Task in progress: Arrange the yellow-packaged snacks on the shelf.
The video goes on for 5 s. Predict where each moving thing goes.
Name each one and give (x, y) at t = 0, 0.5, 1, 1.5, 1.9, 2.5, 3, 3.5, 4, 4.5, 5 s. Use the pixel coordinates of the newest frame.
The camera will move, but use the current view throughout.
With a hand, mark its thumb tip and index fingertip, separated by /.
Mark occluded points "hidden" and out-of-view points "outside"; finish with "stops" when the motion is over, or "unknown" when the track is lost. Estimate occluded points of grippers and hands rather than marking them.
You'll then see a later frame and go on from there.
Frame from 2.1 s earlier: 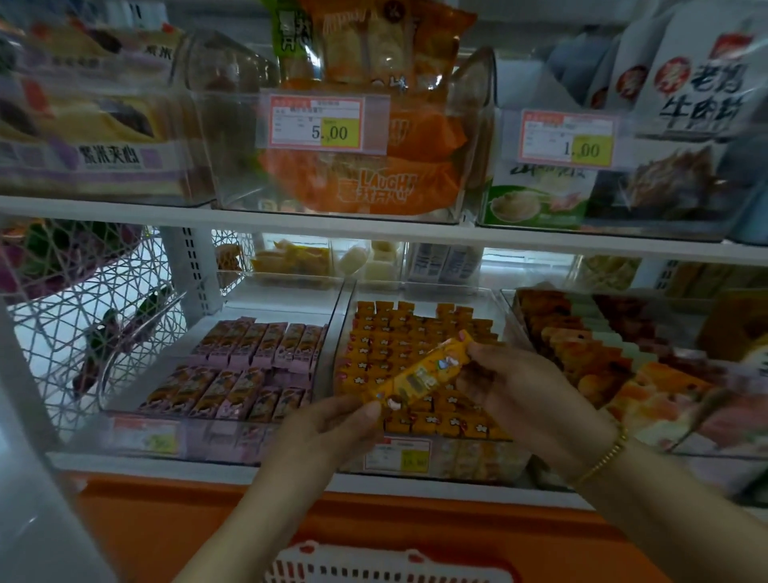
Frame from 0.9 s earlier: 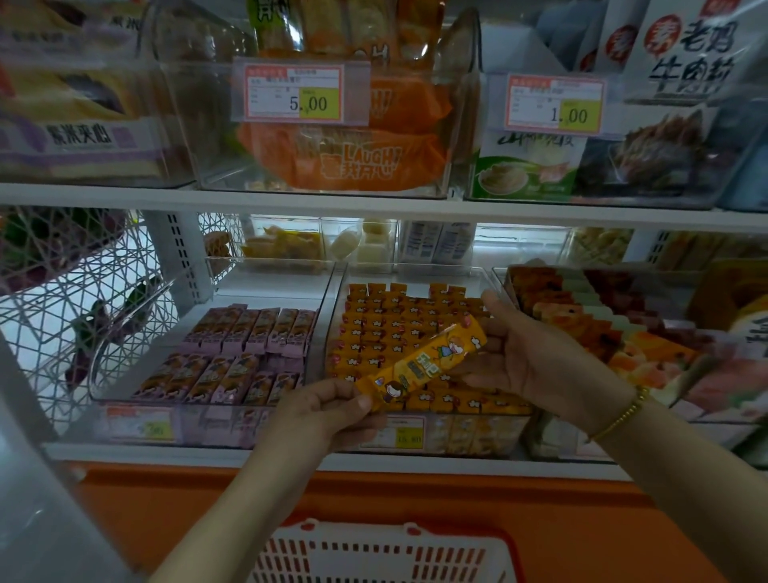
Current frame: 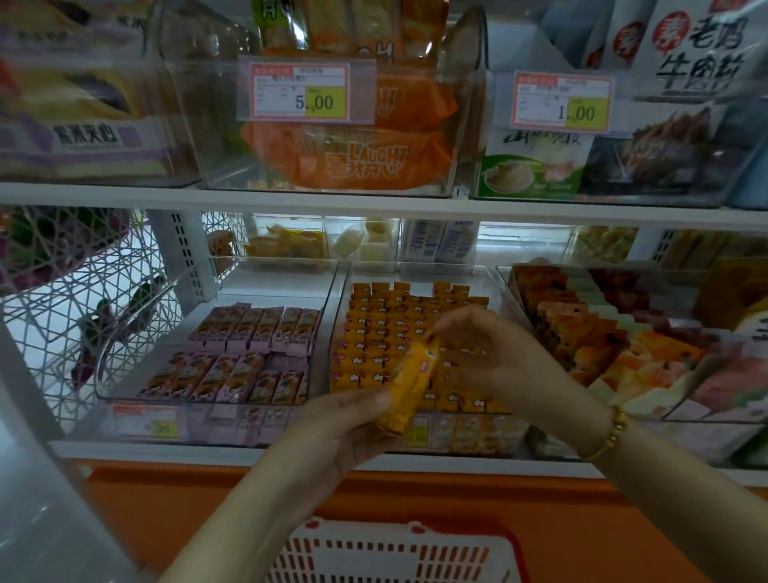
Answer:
yellow snack bar: (409, 385) (404, 355) (439, 270) (408, 288) stops
yellow snack bar: (442, 290) (442, 290) (441, 291) (441, 291) (440, 291) (428, 277) (420, 365) (425, 367) (431, 374) (424, 362) (402, 361)
left hand: (390, 399)/(404, 395) (363, 379)/(352, 340) (316, 374)/(312, 334) (314, 373)/(320, 333) (309, 379)/(315, 337) (326, 367)/(324, 318) (393, 412)/(398, 404) (387, 412)/(399, 419) (382, 410)/(397, 420) (368, 364)/(422, 400) (393, 393)/(375, 360)
right hand: (443, 372)/(431, 338) (434, 334)/(433, 333) (461, 253)/(462, 257) (413, 282)/(413, 283) (445, 287)/(447, 290) (453, 260)/(451, 265) (453, 312)/(446, 327) (468, 310)/(449, 323) (456, 336)/(441, 344) (462, 370)/(448, 339) (438, 334)/(430, 336)

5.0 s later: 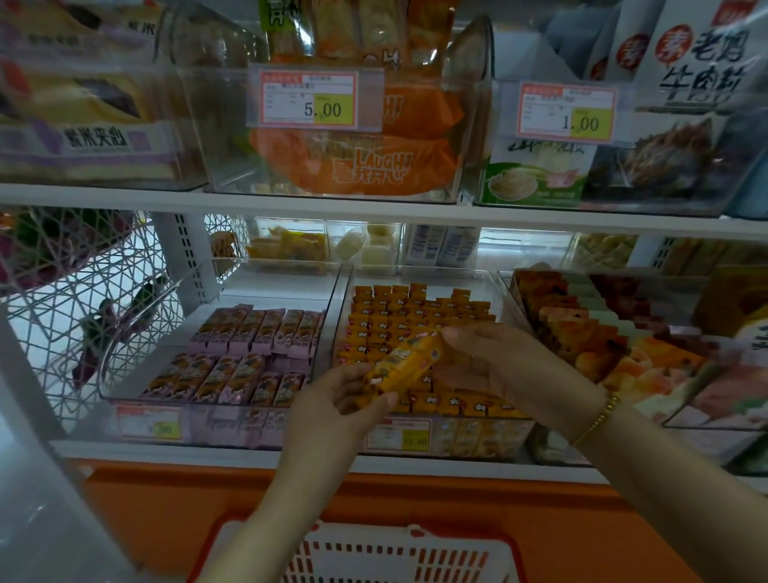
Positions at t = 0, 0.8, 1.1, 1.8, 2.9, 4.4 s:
yellow snack bar: (404, 365) (450, 277) (437, 286) (430, 293) stops
yellow snack bar: (461, 296) hidden hidden (466, 299) (466, 293) (433, 363)
left hand: (396, 397)/(378, 363) (320, 368)/(320, 330) (316, 372)/(319, 334) (306, 376)/(309, 340) (308, 382)/(310, 346) (382, 406)/(392, 424)
right hand: (441, 339)/(432, 340) (460, 270)/(462, 264) (443, 282)/(445, 276) (458, 295)/(462, 291) (462, 294)/(470, 288) (482, 298)/(461, 317)

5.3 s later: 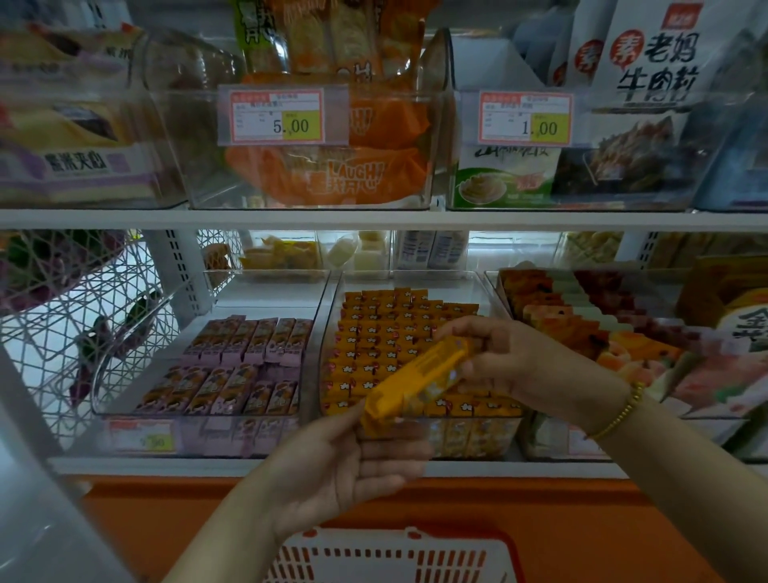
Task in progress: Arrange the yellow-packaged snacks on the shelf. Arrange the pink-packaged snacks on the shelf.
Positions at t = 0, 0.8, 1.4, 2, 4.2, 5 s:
yellow snack bar: (415, 380) (407, 378) (462, 262) (436, 292) hidden hidden
left hand: (374, 398)/(422, 437) (401, 415)/(394, 382) (318, 375)/(313, 349) (310, 373)/(312, 336) (194, 409)/(207, 410) (174, 403)/(182, 405)
right hand: (446, 375)/(432, 347) (412, 354)/(421, 353) (468, 256)/(472, 247) (427, 287)/(437, 287) unknown

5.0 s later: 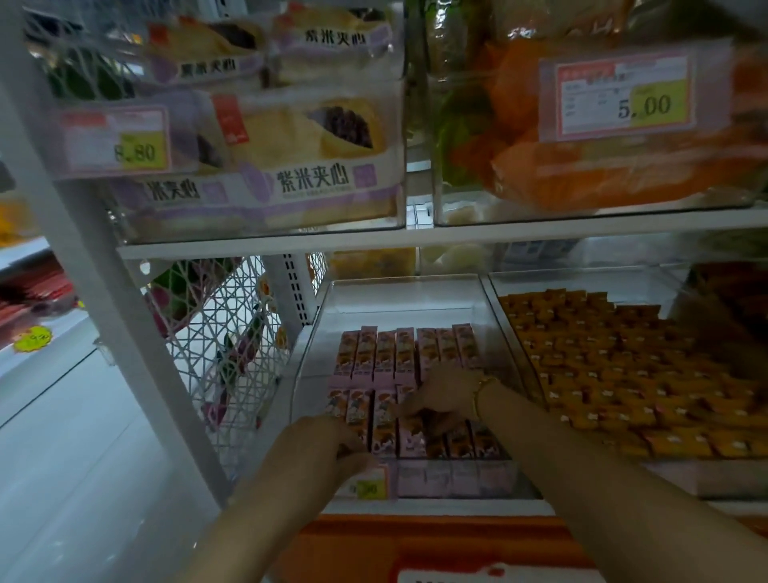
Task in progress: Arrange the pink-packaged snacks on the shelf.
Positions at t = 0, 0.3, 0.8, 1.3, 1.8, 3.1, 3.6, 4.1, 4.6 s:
pink snack bar: (410, 421) (410, 424) outside outside outside (340, 347) stops
pink snack bar: (384, 418) (384, 418) (384, 418) (384, 418) (384, 418) (384, 418) (385, 422) (419, 396) (441, 486)
left hand: (376, 445)/(374, 444) (374, 447)/(372, 435) outside/(506, 539) outside outside (308, 417)/(297, 378) (296, 408)/(297, 374) (420, 480)/(405, 468) (387, 547)/(398, 569)
right hand: (389, 407)/(407, 404) (398, 414)/(410, 426) (556, 438)/(511, 460) (762, 570)/outside outside (336, 345)/(361, 341) (370, 416)/(400, 421) (388, 426)/(400, 401) (492, 400)/(466, 431)

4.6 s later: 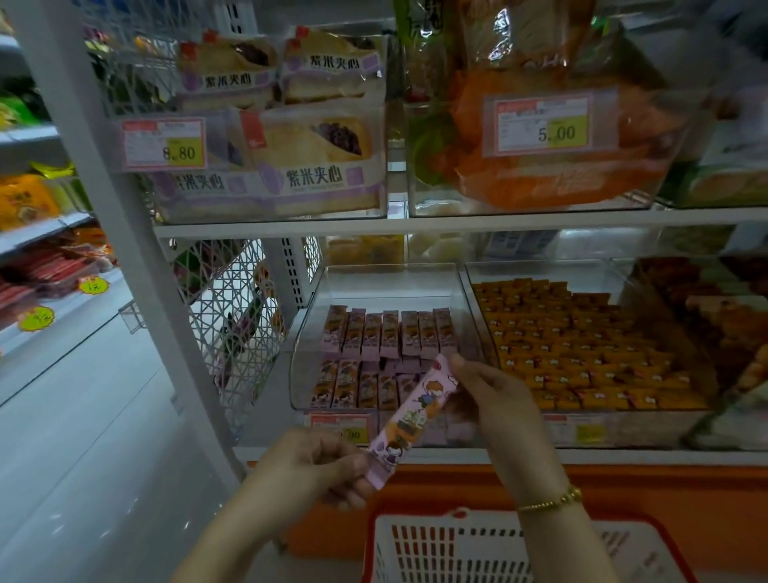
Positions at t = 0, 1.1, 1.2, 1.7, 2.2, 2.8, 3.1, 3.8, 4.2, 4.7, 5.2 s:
pink snack bar: (409, 420) (348, 369) (341, 373) (358, 325) (351, 327) stops
pink snack bar: (346, 383) (346, 383) (346, 383) (346, 383) (342, 384) (372, 378) (350, 382) (372, 386) (353, 387) (348, 374) (371, 322)
left hand: (365, 463)/(373, 478) (340, 397)/(334, 383) (346, 395)/(331, 370) (307, 380)/(284, 351) (301, 379)/(294, 362) (333, 387)/(332, 392) (350, 386)/(362, 383) (365, 395)/(371, 369) (350, 390)/(355, 375) (357, 386)/(349, 362) (304, 386)/(317, 369)
right hand: (451, 354)/(430, 379) (380, 355)/(372, 368) (351, 366)/(353, 382) (350, 322)/(366, 325) (332, 386)/(365, 394) (379, 376)/(405, 390) (364, 417)/(380, 382) (400, 393)/(377, 415) (386, 383)/(379, 422) (345, 408)/(355, 366) (369, 313)/(383, 324)

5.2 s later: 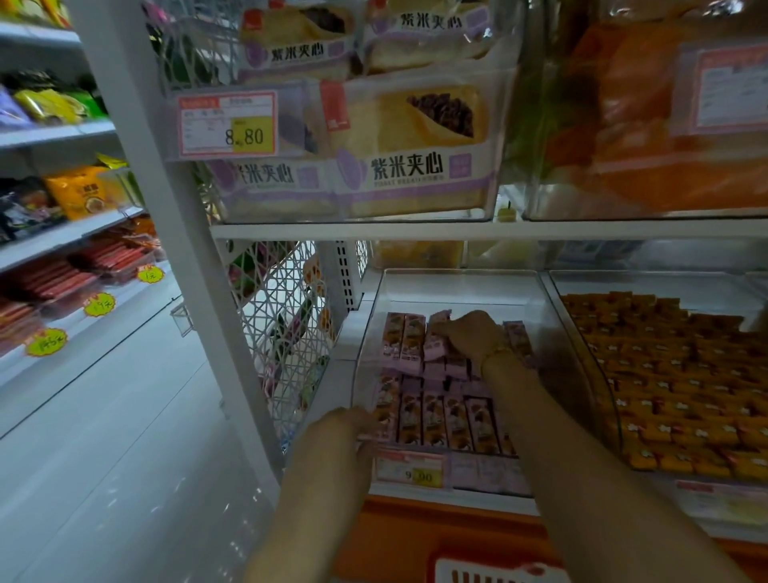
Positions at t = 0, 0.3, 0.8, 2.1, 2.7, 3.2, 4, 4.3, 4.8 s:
pink snack bar: (386, 405) (386, 405) (392, 405) (545, 449) (510, 427) (535, 443) (471, 334) (455, 335) (454, 324)
left hand: (369, 416)/(383, 395) (353, 419)/(350, 396) (374, 425)/(354, 385) (515, 502)/(476, 459) (465, 469)/(454, 486) (454, 438)/(509, 467) (374, 408)/(353, 367) (370, 404)/(355, 364) (367, 409)/(355, 366)
right hand: (434, 325)/(452, 340) (427, 338)/(451, 352) (367, 413)/(391, 406) (534, 359)/(549, 389) (521, 367)/(510, 387) (537, 442)/(527, 402) (458, 323)/(472, 339) (443, 318)/(467, 324) (401, 376)/(411, 371)

